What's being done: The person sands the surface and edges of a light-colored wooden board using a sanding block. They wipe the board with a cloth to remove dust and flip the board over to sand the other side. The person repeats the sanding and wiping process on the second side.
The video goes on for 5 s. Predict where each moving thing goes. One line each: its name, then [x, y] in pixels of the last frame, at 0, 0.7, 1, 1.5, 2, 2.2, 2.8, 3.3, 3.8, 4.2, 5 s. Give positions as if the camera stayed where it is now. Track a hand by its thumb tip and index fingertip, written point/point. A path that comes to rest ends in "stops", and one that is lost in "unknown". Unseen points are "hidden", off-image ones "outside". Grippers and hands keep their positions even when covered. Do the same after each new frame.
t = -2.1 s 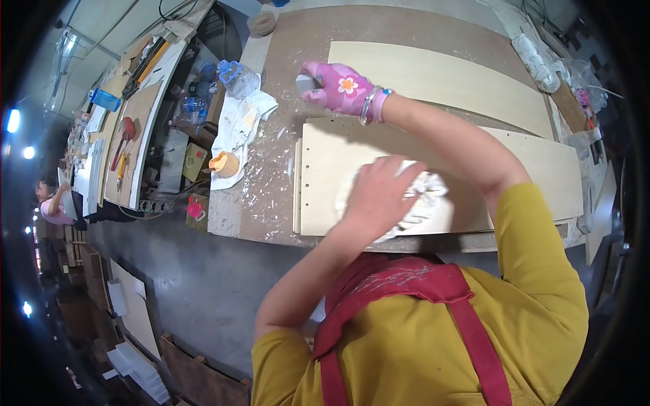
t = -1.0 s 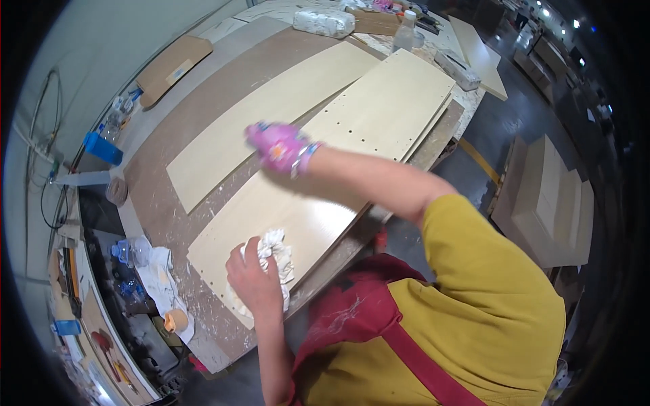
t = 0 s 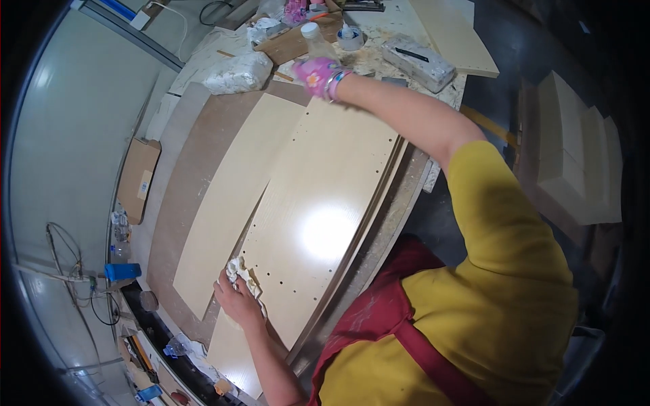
grey and yellow sanding block: [301, 71] [319, 78] [328, 66] [424, 76] [400, 90] [362, 105] [366, 88] [369, 78] [368, 78] [362, 81] [326, 112]
crumpled white cloth: [242, 281] [283, 191] [283, 188] [360, 129] [315, 130] [256, 165] [299, 319] [254, 388] [255, 347] [213, 370] [254, 346]
light wooden board with drilled holes: [305, 228] [309, 228] [307, 227] [309, 213] [315, 222] [310, 222] [299, 261] [297, 266] [295, 266] [292, 266] [301, 261]
left hand: [237, 279]/[225, 271] [283, 180]/[274, 166] [283, 177]/[273, 163] [380, 131]/[359, 102] [321, 131]/[311, 114] [260, 164]/[247, 156] [320, 320]/[298, 306] [244, 392]/[239, 389] [253, 346]/[239, 341] [203, 366]/[197, 363] [220, 336]/[202, 314]
right hand: [306, 81]/[302, 71] [317, 85]/[316, 71] [323, 65]/[330, 53] [443, 72]/[430, 63] [416, 74]/[399, 71] [377, 87]/[362, 86] [381, 77]/[367, 74] [382, 72]/[371, 65] [381, 71]/[373, 65] [373, 73]/[365, 66] [328, 96]/[324, 91]

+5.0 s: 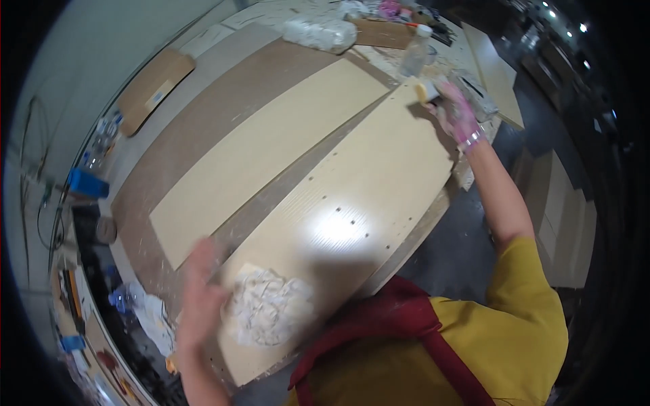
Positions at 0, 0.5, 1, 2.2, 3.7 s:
grey and yellow sanding block: [428, 91] [365, 69] [366, 77] hidden [282, 171]
light wooden board with drilled holes: [340, 218] [426, 191] stops
plain light wooden board: [266, 150] [271, 141] [266, 151] [270, 231] [268, 281]
left hand: [226, 283]/[210, 245] [170, 267]/[157, 263] [154, 264]/[162, 272] [163, 371]/[188, 372] [291, 320]/[265, 301]
right hand: [440, 81]/[431, 77] [363, 58]/[362, 61] [363, 65]/[365, 69] [456, 72]/[451, 62] [272, 162]/[261, 172]

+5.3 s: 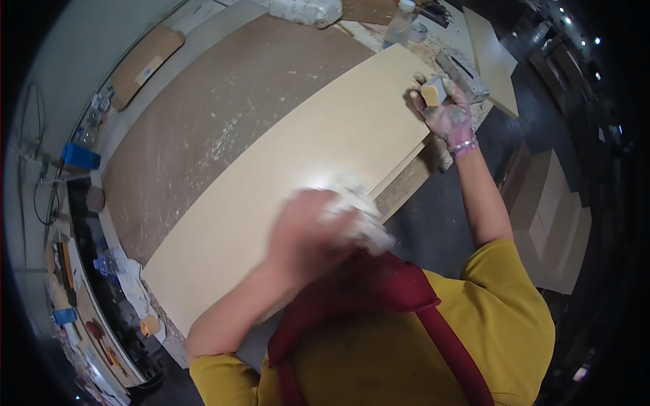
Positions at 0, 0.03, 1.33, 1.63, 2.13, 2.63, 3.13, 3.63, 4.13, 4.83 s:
grey and yellow sanding block: [434, 92] [444, 94] [408, 50] [398, 40] [469, 111] [452, 96] [163, 185] [131, 318] [135, 314] [138, 322]
crumpled white cloth: [350, 215] [331, 195] [357, 90] [358, 86] [354, 84] [344, 151] [285, 219] [283, 197] stops
plain light wooden board: [295, 178] [296, 168] [313, 163] [315, 161] [311, 155] [290, 166] [241, 199] stops
small putty spatula: hidden hidden hidden hidden hidden hidden [139, 359] [143, 338] [140, 342] [139, 350]
left hand: [333, 231]/[338, 209] [321, 212]/[323, 188] [367, 105]/[354, 87] [368, 99]/[356, 82] [364, 94]/[349, 80] [351, 161]/[341, 141] [273, 264]/[237, 230] [143, 332]/[151, 336] [141, 335]/[146, 338] [139, 347]/[145, 349]
right hand: [453, 83]/[436, 73] [461, 86]/[445, 75] [405, 46]/[397, 34] [397, 40]/[392, 28] [470, 114]/[458, 98] [465, 89]/[452, 80] [155, 160]/[140, 161] [125, 320]/[127, 309] [134, 318]/[130, 307] [136, 325]/[136, 316]

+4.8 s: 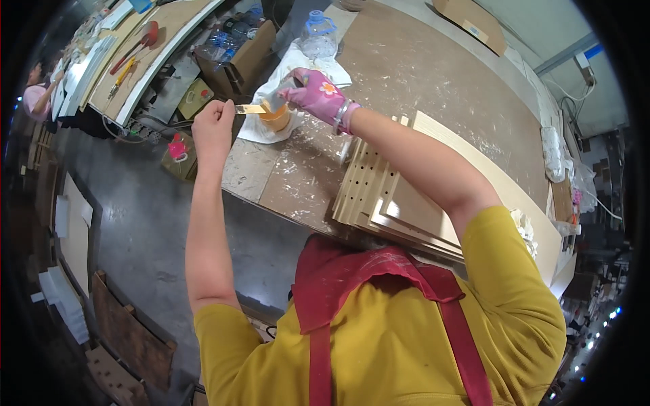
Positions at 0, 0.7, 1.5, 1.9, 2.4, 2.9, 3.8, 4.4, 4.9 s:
grey and yellow sanding block: [278, 94] [284, 97] [281, 89] [281, 95] [293, 79] [424, 86] [563, 249] [559, 247] [546, 300]
crumpled white cloth: [524, 233] [524, 233] [524, 233] [524, 233] [524, 233] [524, 233] [518, 218] [517, 220] [506, 178]
plain light wooden board: [467, 188] [467, 188] [467, 188] [467, 188] [467, 188] [467, 188] [504, 227] [509, 231] [504, 229]
small putty spatula: [250, 109] [253, 108] [256, 111] [258, 105] [259, 110] [346, 83] hidden hidden hidden
left hand: [231, 103]/[228, 114] [252, 96]/[246, 108] [256, 103]/[249, 112] [258, 104]/[252, 110] [248, 103]/[240, 116] [320, 98]/[310, 100] [516, 224]/[525, 215] [514, 223]/[522, 214] [512, 179]/[512, 168]
right hand: [278, 93]/[282, 89] [282, 89]/[287, 86] [287, 77]/[290, 77] [285, 81]/[286, 82] [308, 66]/[298, 76] [442, 93]/[430, 77] [564, 251]/[569, 243] [559, 250]/[563, 240] [547, 299]/[552, 294]

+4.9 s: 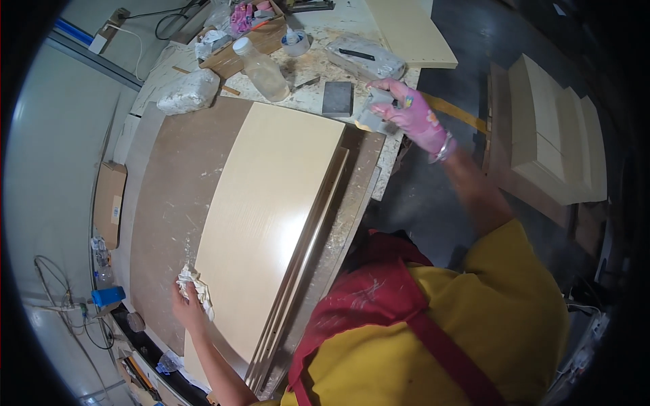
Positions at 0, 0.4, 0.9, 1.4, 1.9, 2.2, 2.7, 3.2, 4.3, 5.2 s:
grey and yellow sanding block: [375, 112] [347, 147] [340, 172] [313, 259] [270, 344] [293, 285] [250, 383] outside outside [186, 375]
crumpled white cloth: [193, 289] [195, 286] [196, 286] [179, 313] [197, 374] [196, 373] [195, 363] [198, 362] [244, 356] [240, 360]
plain light wooden board: [264, 223] [262, 227] [262, 236] [242, 297] [240, 292] [239, 302] [232, 338] [229, 343] [237, 310] [238, 312]
left hand: [191, 284]/[183, 278] [190, 284]/[179, 278] [190, 282]/[182, 278] [171, 321]/[162, 309] [197, 368]/[191, 362] [198, 366]/[192, 359] [201, 363]/[192, 349] [197, 362]/[190, 353] [239, 357]/[228, 346] [243, 359]/[226, 356]
right hand: [371, 111]/[366, 89] [336, 162]/[343, 135] [333, 182]/[339, 157] [304, 270]/[312, 242] [266, 342]/[265, 330] [286, 290]/[295, 273] [246, 382]/[245, 380] outside outside [192, 377]/[186, 378]

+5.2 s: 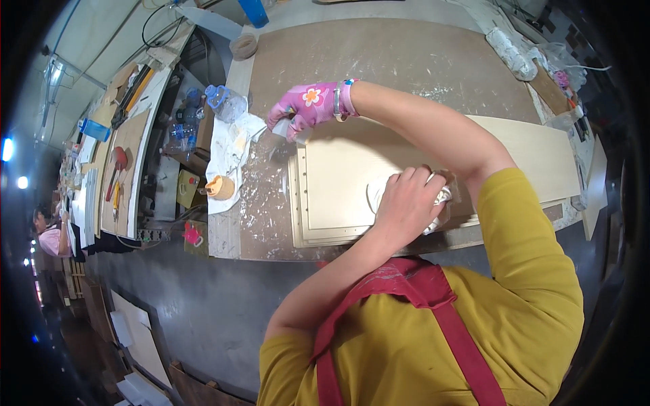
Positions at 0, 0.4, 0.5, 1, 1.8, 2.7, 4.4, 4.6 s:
grey and yellow sanding block: [285, 128] [298, 83] [302, 91] [316, 98] [488, 94] [575, 123] [562, 144] [561, 145]
crumpled white cloth: [408, 200] [412, 198] [410, 200] [411, 203] [412, 195] [432, 166] [292, 193] [269, 219]
plain light wooden board: [437, 171] [444, 170] [446, 170] [445, 173] [498, 165] [519, 161] [429, 167] [424, 163]
left hand: [435, 204]/[440, 183] [436, 204]/[437, 182] [436, 204]/[437, 183] [437, 204]/[440, 181] [408, 189]/[411, 173] [436, 150]/[426, 135] [278, 181]/[271, 175] [265, 207]/[252, 197]
right hand: [293, 139]/[271, 129] [295, 94]/[296, 79] [294, 98]/[299, 83] [311, 103]/[322, 89] [487, 103]/[491, 93] [579, 118]/[575, 115] [570, 149]/[567, 144] [570, 149]/[567, 143]

